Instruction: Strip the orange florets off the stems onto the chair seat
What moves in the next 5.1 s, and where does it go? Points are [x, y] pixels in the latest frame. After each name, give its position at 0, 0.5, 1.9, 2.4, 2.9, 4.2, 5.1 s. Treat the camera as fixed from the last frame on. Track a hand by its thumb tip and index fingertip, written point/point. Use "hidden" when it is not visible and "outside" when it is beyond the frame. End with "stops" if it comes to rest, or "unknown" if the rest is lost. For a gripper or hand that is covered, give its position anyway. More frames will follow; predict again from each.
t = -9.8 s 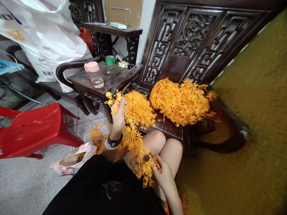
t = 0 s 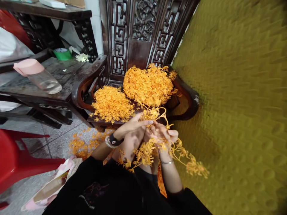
orange floret sprig: [167, 130] [161, 138] [141, 153] [155, 151] [187, 123] [156, 110] [175, 146]
left hand: [151, 121]/[153, 114] [141, 134]/[136, 137] [117, 155]/[110, 164] [128, 148]/[118, 157] [111, 107]/[103, 115] [159, 124]/[158, 98] [113, 123]/[105, 132]
right hand: [172, 127]/[163, 140] [149, 129]/[153, 137] [158, 162]/[162, 171] [172, 160]/[172, 169] [208, 134]/[208, 146] [161, 108]/[158, 116] [186, 135]/[188, 146]

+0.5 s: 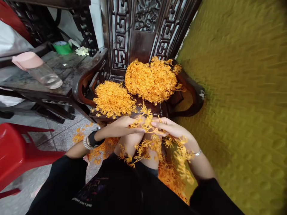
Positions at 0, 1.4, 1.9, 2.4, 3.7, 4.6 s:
orange floret sprig: [164, 134] [142, 149] [157, 148] [192, 120] [159, 106] [178, 142]
left hand: [142, 130]/[137, 133] [117, 151]/[111, 159] [129, 144]/[119, 152] [112, 103]/[104, 110] [162, 120]/[161, 93] [114, 119]/[106, 127]
right hand: [151, 125]/[155, 133] [159, 159]/[163, 167] [174, 157]/[174, 165] [214, 131]/[214, 143] [164, 103]/[161, 112] [190, 131]/[191, 143]

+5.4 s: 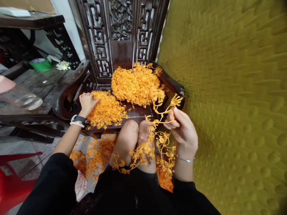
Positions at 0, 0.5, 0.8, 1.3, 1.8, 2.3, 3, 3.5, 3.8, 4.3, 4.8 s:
orange floret sprig: [162, 125] [149, 123] [158, 118] [197, 109] [144, 119] [127, 141] [156, 146] [174, 139] [171, 137] [159, 136] [160, 148]
left hand: [99, 97]/[95, 99] [144, 125]/[146, 107] [139, 132]/[140, 140] [105, 117]/[115, 117] [99, 89]/[104, 89] [108, 123]/[108, 127] [124, 124]/[124, 127] [100, 94]/[99, 96] [97, 95]/[95, 89] [130, 127]/[128, 125] [84, 103]/[87, 119]
right hand: [173, 108]/[171, 120] [154, 97]/[152, 109] [171, 101]/[168, 115] [220, 87]/[207, 102] [137, 105]/[147, 116] [125, 133]/[136, 143] [154, 138]/[167, 151] [188, 125]/[192, 143] [181, 120]/[184, 136] [162, 117]/[165, 130] [167, 132]/[176, 148]

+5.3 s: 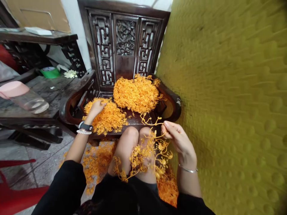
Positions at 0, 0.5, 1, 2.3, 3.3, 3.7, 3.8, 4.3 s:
orange floret sprig: [158, 140] [165, 139] [160, 131] [137, 129] [132, 123] [118, 124] [121, 122] [130, 131]
left hand: [108, 104]/[106, 103] [99, 100]/[96, 102] [100, 103]/[98, 103] [132, 124]/[129, 129] [118, 119]/[124, 118] [119, 110]/[128, 110] [119, 108]/[130, 113] [136, 134]/[131, 114]
right hand: [164, 122]/[164, 134] [164, 120]/[162, 129] [160, 110]/[162, 122] [138, 121]/[135, 116] [159, 112]/[153, 108] [152, 115]/[149, 106] [131, 120]/[127, 113] [127, 125]/[133, 132]

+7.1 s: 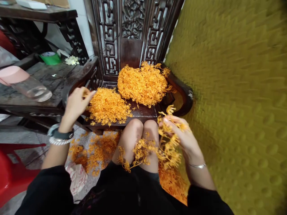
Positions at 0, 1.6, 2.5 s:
orange floret sprig: [170, 139] [211, 156] [190, 135]
left hand: [92, 93]/[89, 94] [93, 112]/[97, 118] [106, 98]/[100, 93]
right hand: [163, 121]/[161, 126] [219, 134]/[206, 136] [206, 127]/[195, 116]

